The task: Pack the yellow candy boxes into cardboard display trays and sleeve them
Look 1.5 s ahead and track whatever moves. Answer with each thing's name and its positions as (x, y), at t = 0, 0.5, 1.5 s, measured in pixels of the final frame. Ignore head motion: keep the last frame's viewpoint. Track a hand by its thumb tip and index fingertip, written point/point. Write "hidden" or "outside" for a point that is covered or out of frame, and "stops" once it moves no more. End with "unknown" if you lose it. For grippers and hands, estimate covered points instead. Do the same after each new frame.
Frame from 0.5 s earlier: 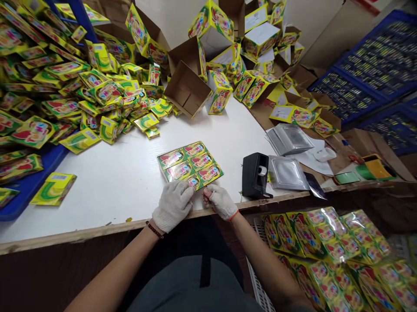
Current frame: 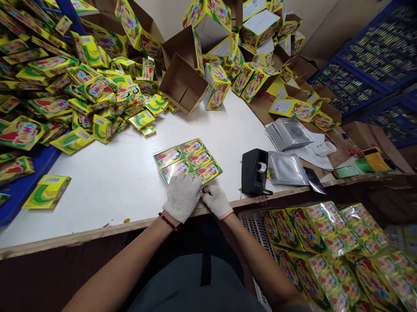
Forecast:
left hand: (199, 188)/(197, 186) (167, 175)/(170, 170) (188, 190)/(191, 191)

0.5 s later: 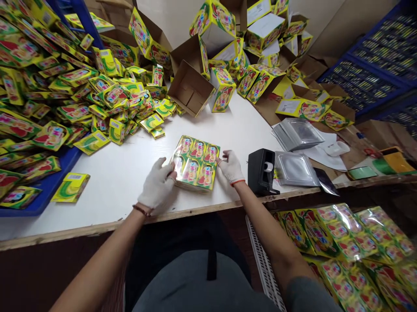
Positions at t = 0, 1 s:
left hand: (174, 173)/(177, 169) (195, 188)/(197, 189)

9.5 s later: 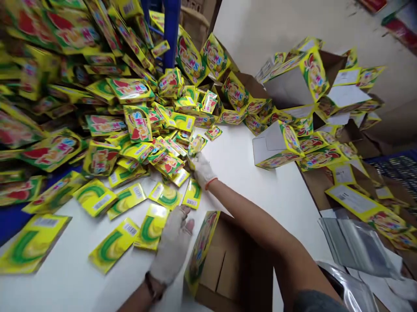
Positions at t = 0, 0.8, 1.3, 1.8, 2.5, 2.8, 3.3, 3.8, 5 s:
open cardboard display tray: (229, 264) (229, 264) (229, 264) (229, 264) (229, 264) (229, 264) (229, 264) (229, 264) (231, 299)
yellow candy box: hidden (172, 257) (169, 261) (166, 269) (176, 256) (198, 246) (199, 241) (202, 244) outside
right hand: (187, 157)/(191, 156) (196, 265)/(196, 278) (185, 269)/(181, 264) (181, 269)/(179, 258) (206, 259)/(191, 251) (220, 242)/(207, 234) (221, 237)/(210, 233) (225, 239)/(215, 240) outside

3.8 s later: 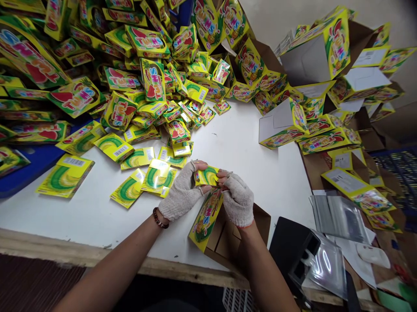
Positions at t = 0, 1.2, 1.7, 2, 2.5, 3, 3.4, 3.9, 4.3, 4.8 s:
open cardboard display tray: (229, 232) (224, 238) (227, 248) (222, 233) (230, 221) (224, 234) (233, 247) (219, 241) stops
yellow candy box: (207, 177) (203, 260) (203, 268) stops
yellow candy box: hidden hidden hidden hidden hidden (141, 218) (141, 218) (131, 225) (133, 230) (232, 241)
display tray holding loose candy boxes: hidden (212, 83) (212, 83) (212, 83) (206, 85) (214, 109) (222, 132) stops
left hand: (211, 187)/(205, 168) (223, 202)/(217, 204) (220, 194)/(222, 205) (214, 187)/(219, 201) (213, 191)/(219, 195) (215, 190)/(220, 196) (207, 207)/(210, 200) (146, 242)/(134, 213) (122, 244)/(115, 237) (189, 278)/(185, 249)
right hand: (224, 186)/(216, 185) (199, 249)/(202, 244) (219, 136)/(213, 139) unknown

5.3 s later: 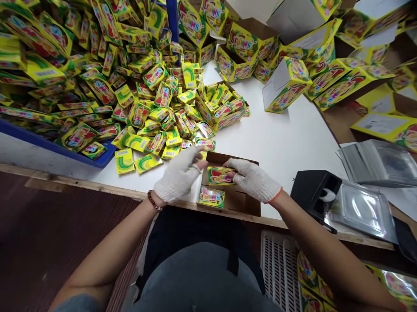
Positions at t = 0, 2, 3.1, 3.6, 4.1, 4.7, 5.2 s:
yellow candy box: (222, 176) (214, 180) stops
yellow candy box: hidden (197, 158) (235, 171) (234, 199) (234, 205) (236, 201) (236, 201)
yellow candy box: hidden hidden hidden hidden hidden (220, 154) (237, 184)
left hand: (201, 164)/(204, 154) (198, 170)/(196, 163) (211, 186)/(211, 175) (211, 207)/(208, 205) (177, 146)/(173, 141) (205, 169)/(203, 164) (173, 156)/(178, 146)

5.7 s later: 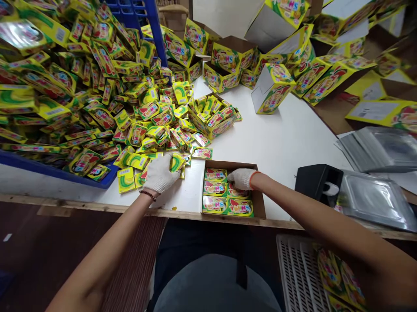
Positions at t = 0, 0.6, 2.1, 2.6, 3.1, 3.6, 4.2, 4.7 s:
yellow candy box: (176, 162) (215, 173) hidden hidden (236, 177) stops
yellow candy box: hidden (171, 171) (171, 171) (171, 171) (171, 171) (177, 173) (216, 183) (214, 203)
yellow candy box: hidden (148, 172) (148, 172) (148, 172) (148, 172) (148, 172) (158, 174) (166, 177)
left hand: (178, 170)/(172, 159) (214, 175)/(215, 164) (242, 189)/(252, 178) (245, 196)/(247, 179) (228, 182)/(228, 182) (180, 179)/(174, 175) (171, 182)/(164, 170) (168, 188)/(156, 175)
right hand: (233, 186)/(230, 185) (225, 170)/(216, 166) (253, 159)/(245, 157) (251, 160)/(244, 162) (250, 164)/(244, 165) (243, 168)/(238, 160) (217, 185)/(211, 180) (212, 202)/(210, 195)

